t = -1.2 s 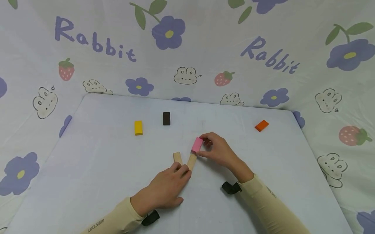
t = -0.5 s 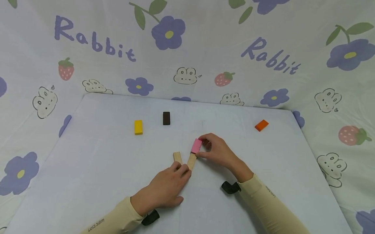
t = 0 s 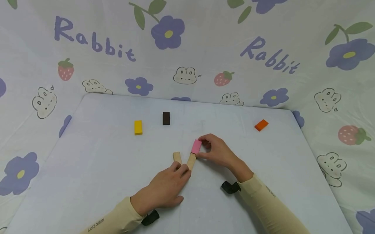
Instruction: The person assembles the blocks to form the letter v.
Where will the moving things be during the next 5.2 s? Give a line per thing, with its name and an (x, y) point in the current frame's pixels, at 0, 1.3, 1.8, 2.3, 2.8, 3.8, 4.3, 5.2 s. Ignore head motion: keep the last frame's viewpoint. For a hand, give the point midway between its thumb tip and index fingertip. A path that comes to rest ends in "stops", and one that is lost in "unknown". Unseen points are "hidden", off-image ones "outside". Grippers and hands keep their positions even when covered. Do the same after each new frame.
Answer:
right hand: (200, 145) (199, 143) (200, 142) (203, 138) (211, 136) (230, 125) (233, 124) (237, 123)

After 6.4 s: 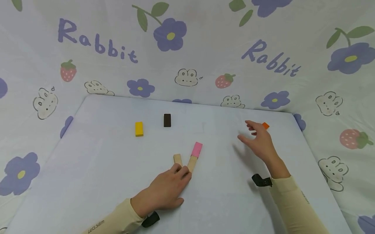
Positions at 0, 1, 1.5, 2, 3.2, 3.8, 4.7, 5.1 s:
right hand: (240, 128) (247, 125) (253, 124) (256, 124) (260, 122) stops

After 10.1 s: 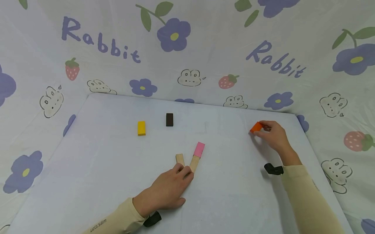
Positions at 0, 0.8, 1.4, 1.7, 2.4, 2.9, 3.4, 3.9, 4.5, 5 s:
orange block: (256, 127) (251, 126) (247, 125) (246, 125) (242, 125) (240, 125) (237, 126) (235, 126) (231, 125) (228, 125)
right hand: (254, 126) (250, 125) (246, 124) (245, 124) (242, 125) (240, 124) (236, 125) (235, 125) (231, 124) (228, 124)

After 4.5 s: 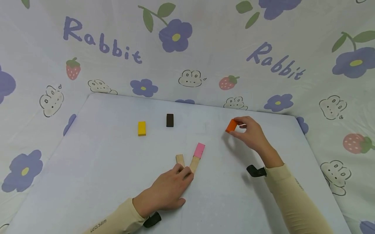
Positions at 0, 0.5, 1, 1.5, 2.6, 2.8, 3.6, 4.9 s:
orange block: (231, 126) (228, 126) (226, 127) (224, 127) (218, 128) (216, 129) (210, 131) (205, 136)
right hand: (232, 125) (229, 125) (227, 125) (225, 126) (218, 127) (217, 128) (211, 131) (207, 134)

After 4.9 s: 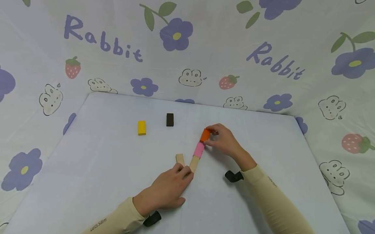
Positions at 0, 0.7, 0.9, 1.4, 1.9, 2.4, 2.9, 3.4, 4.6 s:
left hand: (192, 180) (192, 180) (192, 180) (192, 180) (192, 180) (192, 180) (192, 179) (194, 175) (190, 151)
right hand: (207, 134) (206, 135) (206, 135) (205, 135) (206, 134) (206, 134) (206, 134) (207, 132) (217, 138)

